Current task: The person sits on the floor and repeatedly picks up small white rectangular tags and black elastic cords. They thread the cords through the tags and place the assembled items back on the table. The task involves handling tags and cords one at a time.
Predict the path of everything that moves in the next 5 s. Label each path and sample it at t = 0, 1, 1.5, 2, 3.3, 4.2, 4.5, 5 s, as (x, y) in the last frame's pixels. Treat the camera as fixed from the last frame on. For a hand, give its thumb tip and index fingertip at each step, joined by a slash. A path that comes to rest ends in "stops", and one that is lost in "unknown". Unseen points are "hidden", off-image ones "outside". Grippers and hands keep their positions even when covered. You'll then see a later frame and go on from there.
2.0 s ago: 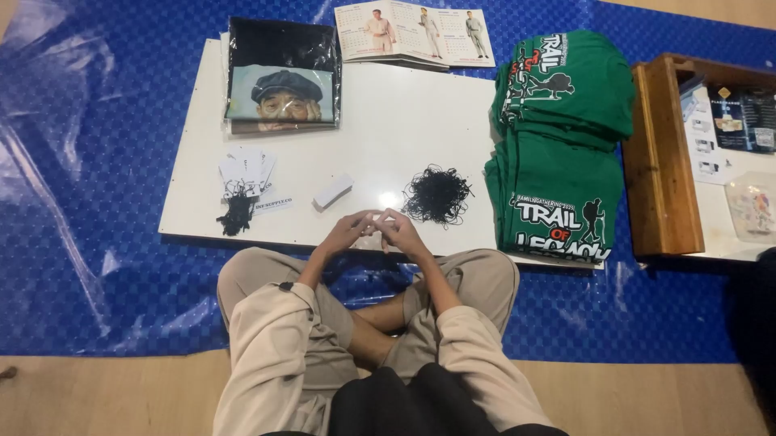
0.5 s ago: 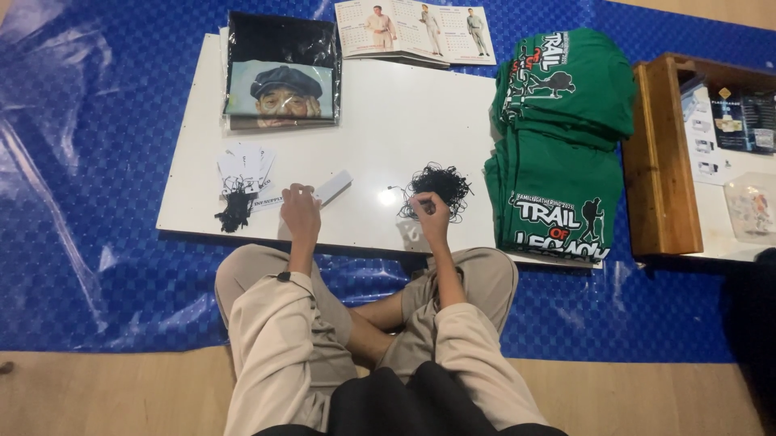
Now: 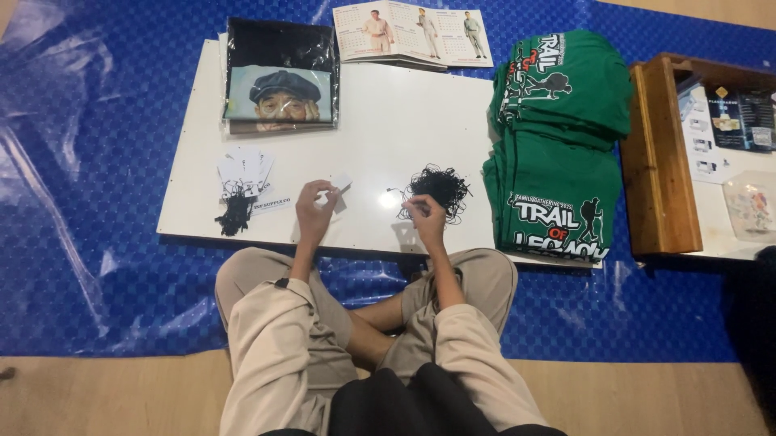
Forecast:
white rectangular tag: (335, 195) (362, 234) (364, 235) (364, 234) (331, 202) (366, 214) (375, 219) (374, 226)
black elastic cord: (401, 199) (385, 206) (385, 205) (384, 207) (373, 193) (382, 209) (378, 214) (377, 218)
left hand: (337, 191)/(332, 189) (374, 215)/(371, 212) (375, 216)/(375, 213) (372, 214)/(372, 212) (335, 190)/(334, 191) (361, 203)/(358, 203) (374, 213)/(373, 210) (377, 219)/(374, 211)
right hand: (402, 204)/(408, 202) (371, 220)/(372, 218) (373, 217)/(377, 216) (375, 218)/(378, 217) (410, 198)/(412, 196) (398, 205)/(396, 199) (385, 212)/(386, 208) (381, 213)/(379, 214)

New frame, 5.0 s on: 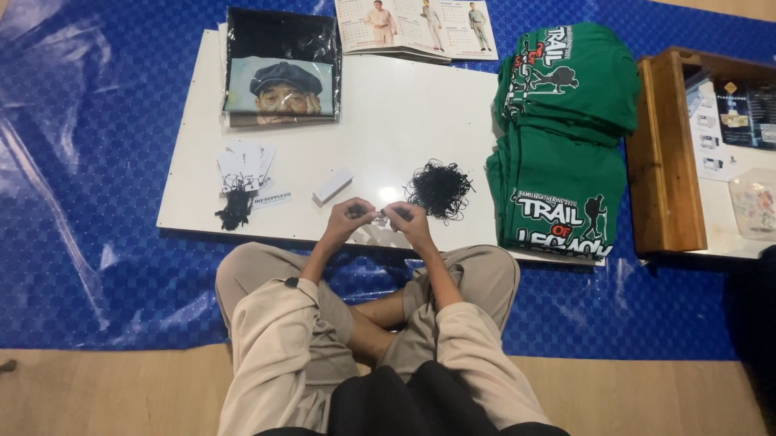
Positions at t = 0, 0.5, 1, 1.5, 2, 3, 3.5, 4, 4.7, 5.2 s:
white rectangular tag: (377, 223) (375, 226) (374, 226) (374, 228) (361, 228) (234, 161) stops
black elastic cord: (380, 214) (380, 215) (379, 216) (379, 215) (366, 212) (238, 190) (241, 194) hidden hidden hidden
left hand: (379, 215)/(376, 207) (379, 216)/(375, 203) (380, 218)/(376, 203) (381, 217)/(378, 207) (371, 205)/(370, 203) (242, 189)/(240, 187) (248, 208)/(239, 200) (321, 202)/(320, 198) (358, 225)/(359, 220) (369, 222)/(368, 215)
right hand: (383, 209)/(382, 210) (383, 213)/(383, 214) (382, 215)/(383, 216) (381, 215)/(382, 216) (361, 230)/(362, 227) (368, 237)/(366, 234) (417, 209)/(417, 203) (439, 208)/(441, 205) (449, 188)/(448, 185) (441, 190)/(440, 185)

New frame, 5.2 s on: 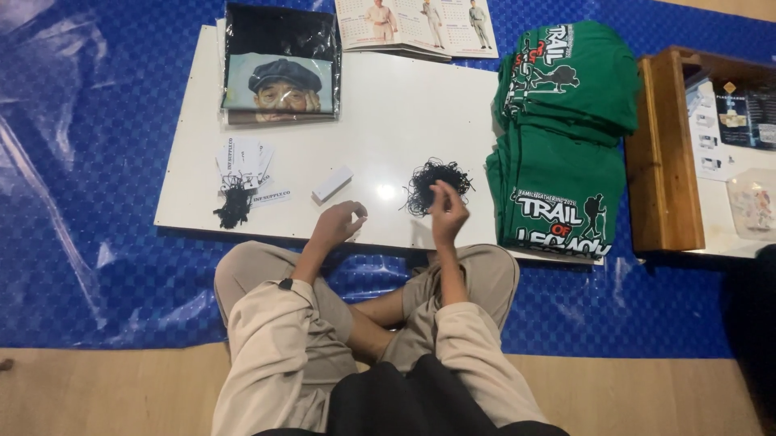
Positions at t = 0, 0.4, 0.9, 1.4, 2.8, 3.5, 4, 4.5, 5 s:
white rectangular tag: (331, 183) (331, 183) (331, 183) (331, 183) (331, 183) (328, 168) (349, 200) (373, 226) (375, 226)
black elastic cord: (432, 187) (368, 204) (360, 204) (390, 213) (405, 190) (406, 189) (395, 185) (384, 206) (384, 207)
left hand: (364, 220)/(363, 214) (365, 208)/(365, 202) (364, 210)/(359, 201) (369, 236)/(370, 230) (319, 198)/(310, 188) (317, 183)/(311, 174) (347, 188)/(342, 185) (379, 210)/(379, 207) (383, 212)/(384, 208)
right hand: (437, 189)/(436, 183) (373, 214)/(367, 198) (369, 216)/(363, 199) (421, 193)/(423, 186) (416, 197)/(418, 194) (413, 197)/(415, 193) (392, 198)/(393, 194) (379, 214)/(382, 213) (380, 214)/(385, 213)

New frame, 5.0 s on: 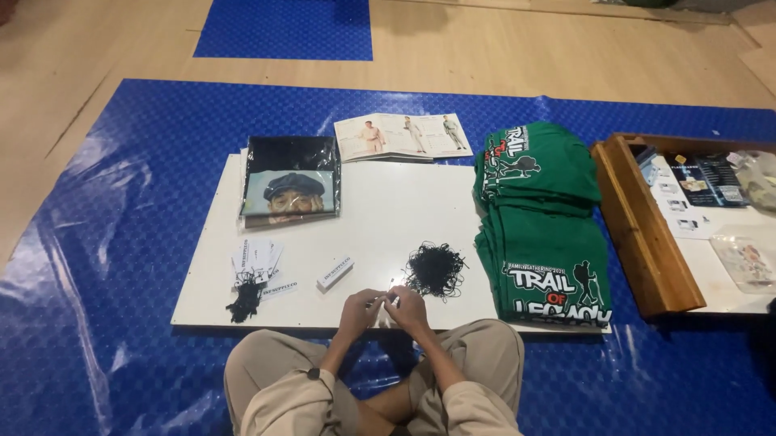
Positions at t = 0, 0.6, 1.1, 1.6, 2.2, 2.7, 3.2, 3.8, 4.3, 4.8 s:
white rectangular tag: (378, 310) (383, 303) (381, 302) (365, 288) (353, 285) (384, 290) (384, 293) (382, 298) stops
black elastic cord: (387, 292) (390, 287) (389, 287) (388, 276) (390, 268) (389, 282) (387, 283) (386, 288) stops
left hand: (386, 297)/(387, 293) (390, 291)/(389, 287) (384, 288)/(385, 285) (365, 273)/(363, 272) (352, 265)/(354, 268) (376, 278)/(373, 281) (384, 284)/(381, 275) (386, 290)/(381, 276) (387, 294)/(385, 279) (388, 290)/(387, 286)
right hand: (383, 299)/(388, 298) (389, 292)/(391, 290) (387, 289)/(388, 286) (402, 277)/(403, 274) (422, 267)/(424, 264) (400, 282)/(397, 277) (391, 284)/(391, 283) stops

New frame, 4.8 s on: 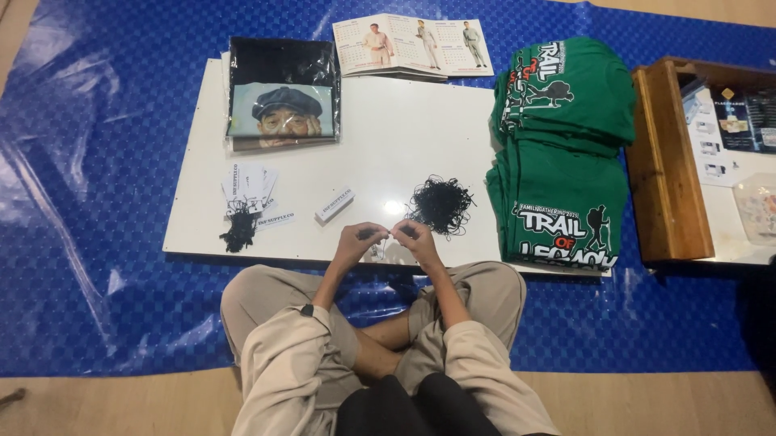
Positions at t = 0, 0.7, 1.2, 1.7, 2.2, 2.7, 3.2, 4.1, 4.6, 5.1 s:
white rectangular tag: (384, 246) (315, 208) (242, 185) stops
black elastic cord: (389, 234) (300, 191) (245, 210) (244, 223) hidden hidden hidden hidden hidden hidden
black elastic cord: hidden hidden hidden hidden hidden (407, 220) (383, 230) (373, 217) (394, 228) (391, 231)
left hand: (390, 234)/(388, 230) (300, 180)/(300, 181) (246, 192)/(235, 192) (227, 216)/(228, 212) (299, 207)/(305, 202) (379, 230)/(381, 219) (382, 231)/(385, 225) (355, 203)/(352, 192) (325, 219)/(316, 207) (322, 218)/(318, 214)
right hand: (389, 231)/(391, 231) (393, 228)/(393, 226) (392, 233)/(392, 229) (417, 226)/(418, 224) (442, 218)/(444, 214) (406, 222)/(405, 220) (385, 232)/(382, 228) (389, 239)/(388, 237) stops

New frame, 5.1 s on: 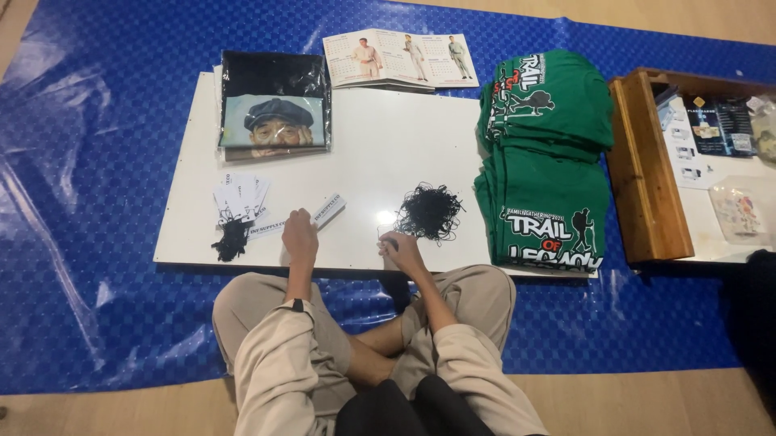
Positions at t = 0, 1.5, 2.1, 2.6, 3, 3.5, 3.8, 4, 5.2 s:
white rectangular tag: (327, 210) (337, 234) (363, 249) (365, 249) (366, 249) (363, 251) (363, 251) (364, 251) (372, 250)
left hand: (313, 225)/(308, 221) (341, 207)/(337, 210) (368, 230)/(365, 232) (370, 231)/(371, 231) (371, 236)/(374, 232) (371, 232)/(374, 230) stops
right hand: (383, 244)/(378, 242) (374, 234)/(379, 232) (365, 239)/(367, 237) (372, 235)/(373, 233) stops

